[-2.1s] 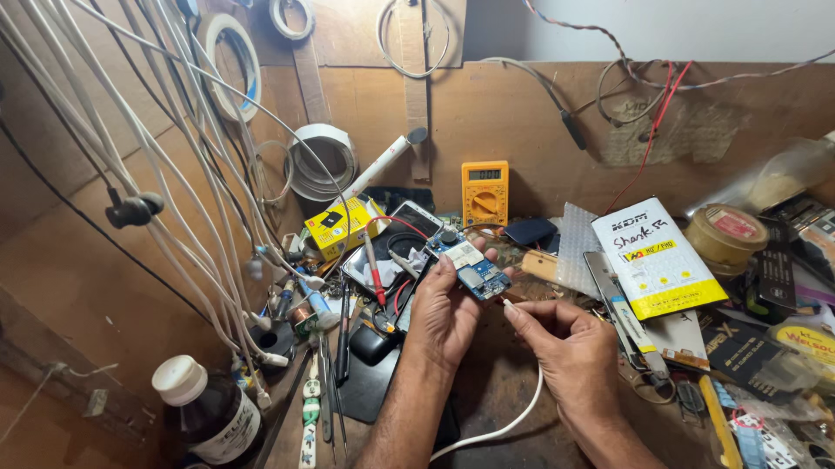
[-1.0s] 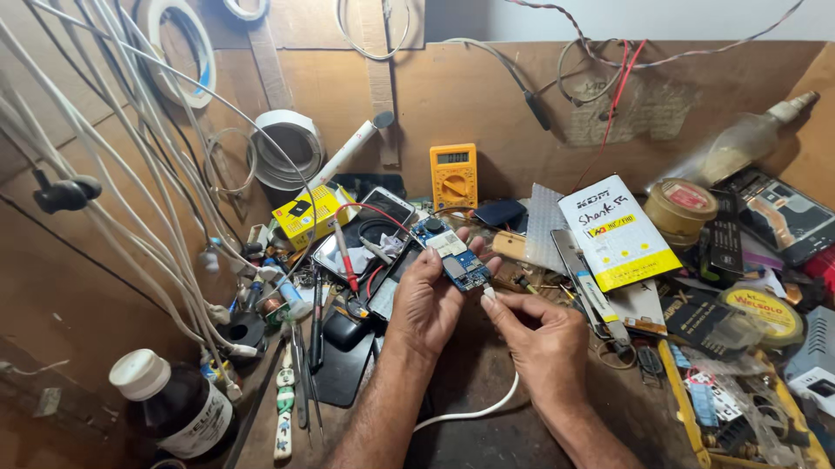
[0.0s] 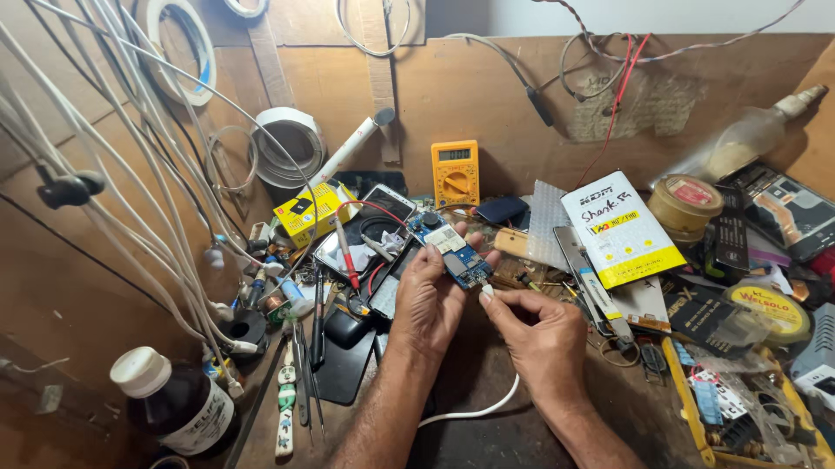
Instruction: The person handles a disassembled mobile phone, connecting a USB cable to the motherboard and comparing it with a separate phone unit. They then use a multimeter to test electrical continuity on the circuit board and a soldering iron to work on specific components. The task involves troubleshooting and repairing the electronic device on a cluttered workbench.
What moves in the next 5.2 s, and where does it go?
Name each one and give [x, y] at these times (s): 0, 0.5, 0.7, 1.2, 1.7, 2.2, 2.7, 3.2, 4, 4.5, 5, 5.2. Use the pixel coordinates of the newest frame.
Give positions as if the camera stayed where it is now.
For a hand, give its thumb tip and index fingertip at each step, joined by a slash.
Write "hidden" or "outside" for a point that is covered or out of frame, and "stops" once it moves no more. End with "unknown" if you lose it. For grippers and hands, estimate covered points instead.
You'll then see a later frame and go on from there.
phone motherboard with screen: [453, 250] [457, 250] [456, 252] [455, 254] [459, 255] [459, 250] [472, 241] [472, 240] [470, 242] [473, 242] stops
white USB cable: [501, 403] [501, 401] [501, 404] [502, 404] [500, 400] [501, 396] [502, 394] [504, 393] [503, 393] [503, 392] [506, 386] [506, 383]
left hand: [429, 241]/[460, 227] [429, 240]/[463, 228] [431, 243]/[460, 232] [432, 243]/[463, 234] [442, 237]/[461, 228] [460, 238]/[459, 226] [457, 255]/[446, 223] [459, 258]/[443, 222] [447, 249]/[430, 212] [445, 245]/[433, 215] [451, 243]/[439, 212] [462, 244]/[459, 229]
right hand: [487, 299]/[486, 291] [488, 298]/[491, 292] [488, 297]/[490, 292] [488, 296]/[490, 294] [488, 301]/[492, 293] [491, 297]/[495, 288] [496, 295]/[501, 301] [498, 295]/[503, 300] stops

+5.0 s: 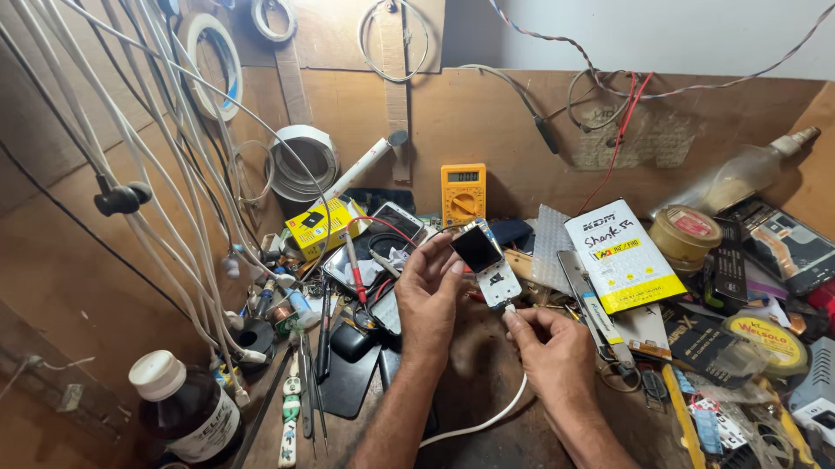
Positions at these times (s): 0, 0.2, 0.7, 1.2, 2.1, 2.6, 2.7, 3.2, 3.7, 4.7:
left hand: [459, 263]/[448, 233] [469, 265]/[467, 250] [487, 288]/[495, 268] [494, 288]/[501, 271] [466, 261]/[460, 246] [455, 260]/[445, 238] [453, 259]/[439, 238] [460, 271]/[444, 231] [464, 263]/[442, 232] [468, 265]/[443, 238]
right hand: [507, 317]/[509, 322] [509, 315]/[512, 320] [514, 309]/[514, 316] [514, 311]/[515, 316] [512, 310]/[511, 314] [509, 313]/[507, 315] [508, 314]/[507, 316] [506, 316]/[506, 315] [506, 315]/[502, 319] [496, 322]/[495, 331]

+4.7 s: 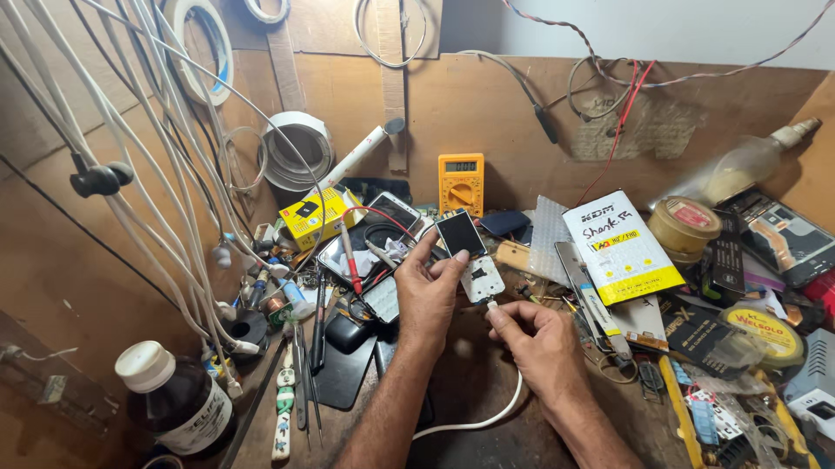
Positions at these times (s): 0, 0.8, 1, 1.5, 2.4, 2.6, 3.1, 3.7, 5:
phone motherboard with screen: [470, 255] [475, 259] [474, 260] [473, 260] [475, 264] [475, 265] [474, 263] [482, 260] [503, 270]
black phone front casing with keypad: [385, 297] [385, 297] [385, 297] [385, 297] [385, 297] [385, 297] [385, 297] [385, 297] [438, 251]
left hand: [464, 255]/[439, 229] [472, 266]/[445, 237] [453, 252]/[444, 232] [458, 252]/[445, 232] [475, 272]/[448, 241] [476, 272]/[446, 241] [476, 272]/[446, 239] [483, 278]/[471, 238] [407, 290]/[401, 275]
right hand: [492, 314]/[491, 322] [494, 310]/[491, 323] [493, 312]/[492, 326] [491, 313]/[490, 327] [492, 317]/[493, 331] [492, 316]/[491, 330] [492, 315]/[491, 330] [498, 304]/[494, 319] [522, 293]/[517, 297]

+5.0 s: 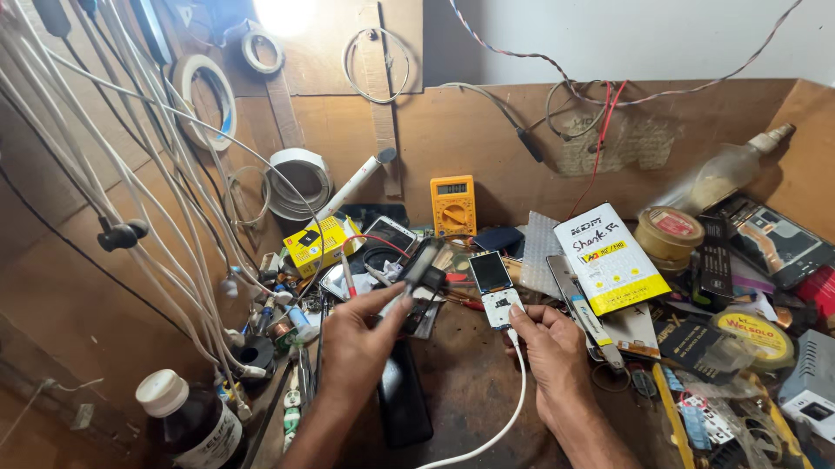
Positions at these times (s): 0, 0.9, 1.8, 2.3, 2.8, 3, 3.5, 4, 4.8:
white USB cable: [513, 418] [520, 402] [520, 407] [521, 406] [519, 410] stops
left hand: [403, 312]/[398, 298] [392, 291]/[416, 295] [394, 293]/[419, 301] [397, 294]/[421, 302] stops

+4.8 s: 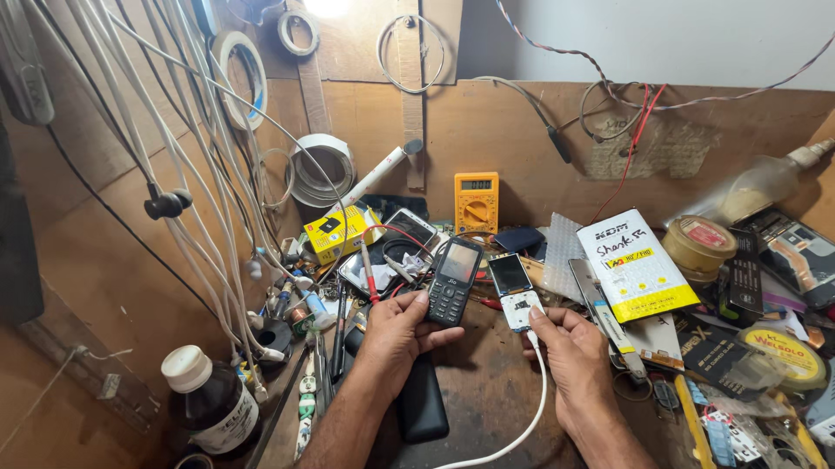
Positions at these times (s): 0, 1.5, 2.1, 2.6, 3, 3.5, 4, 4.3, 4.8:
white USB cable: [536, 417] [516, 447] [492, 459] [493, 455] [517, 441] [526, 432] stops
black phone front casing with keypad: [453, 281] [464, 289] [465, 297] [462, 285] [458, 280] [462, 276] [460, 274] [425, 243] [417, 268]
left hand: [424, 290]/[446, 299] [429, 295]/[449, 300] [430, 293]/[450, 298] [427, 292]/[449, 295] [429, 293]/[442, 302] [432, 289]/[452, 293] [429, 287]/[454, 285] [404, 264]/[414, 256] [406, 301]/[407, 287]

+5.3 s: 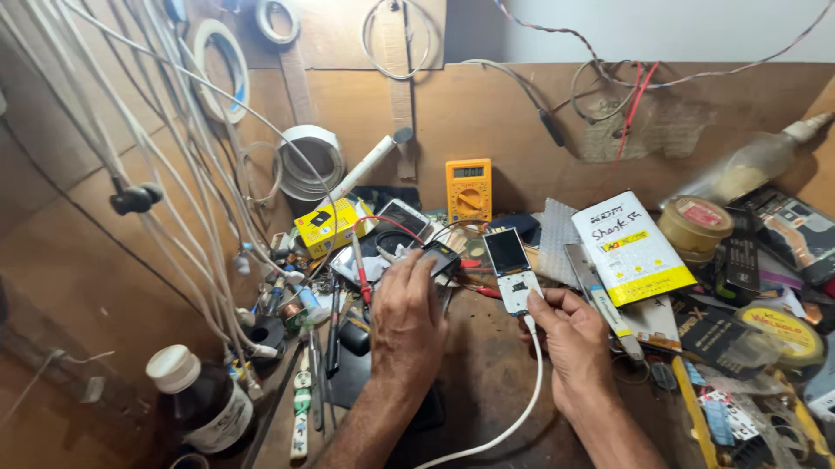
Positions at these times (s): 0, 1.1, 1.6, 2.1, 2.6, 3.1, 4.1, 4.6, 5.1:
phone motherboard with screen: [513, 270] [505, 275] [506, 272] [508, 275] [504, 279] [494, 283] [482, 277] stops
white USB cable: [524, 416] [527, 423] [524, 425] [526, 426] [530, 428] [529, 434] [525, 432] [521, 445] [519, 444]
left hand: [427, 285]/[429, 258] [494, 299]/[493, 278] [496, 298]/[494, 273] [497, 300]/[497, 280] [498, 297]/[497, 280] [501, 301]/[497, 284] [457, 258]/[490, 253] stops
right hand: [531, 296]/[529, 298] [537, 297]/[526, 298] [535, 298]/[526, 296] [536, 296]/[527, 294] [535, 297]/[523, 295] [526, 300]/[518, 298] [556, 281]/[525, 290] [531, 287]/[510, 286] [521, 301]/[512, 303]

